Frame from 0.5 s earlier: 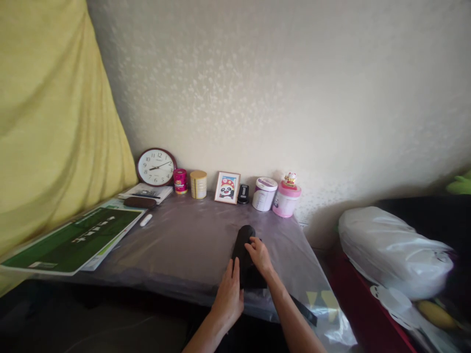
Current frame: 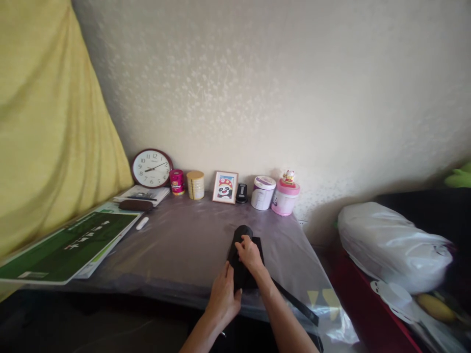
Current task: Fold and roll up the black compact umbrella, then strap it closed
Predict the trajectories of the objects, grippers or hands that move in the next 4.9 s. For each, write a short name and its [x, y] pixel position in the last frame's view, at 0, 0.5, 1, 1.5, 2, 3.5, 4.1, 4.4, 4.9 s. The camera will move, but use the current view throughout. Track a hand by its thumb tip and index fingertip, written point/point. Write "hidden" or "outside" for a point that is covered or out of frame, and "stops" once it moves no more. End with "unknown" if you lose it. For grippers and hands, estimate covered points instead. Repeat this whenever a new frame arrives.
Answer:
left hand: [236, 291]/[233, 262] [235, 289]/[232, 257] [232, 290]/[232, 263] [234, 291]/[232, 263] [235, 290]/[232, 262] [233, 286]/[226, 262] [230, 282]/[222, 261] [229, 282]/[223, 262] [229, 283]/[224, 265]
right hand: [238, 243]/[238, 238] [238, 244]/[236, 239] [238, 255]/[233, 247] [241, 232]/[238, 227] [263, 239]/[257, 242] [254, 244]/[250, 244] [250, 244]/[247, 238] [247, 242]/[244, 236] [232, 246]/[227, 239]

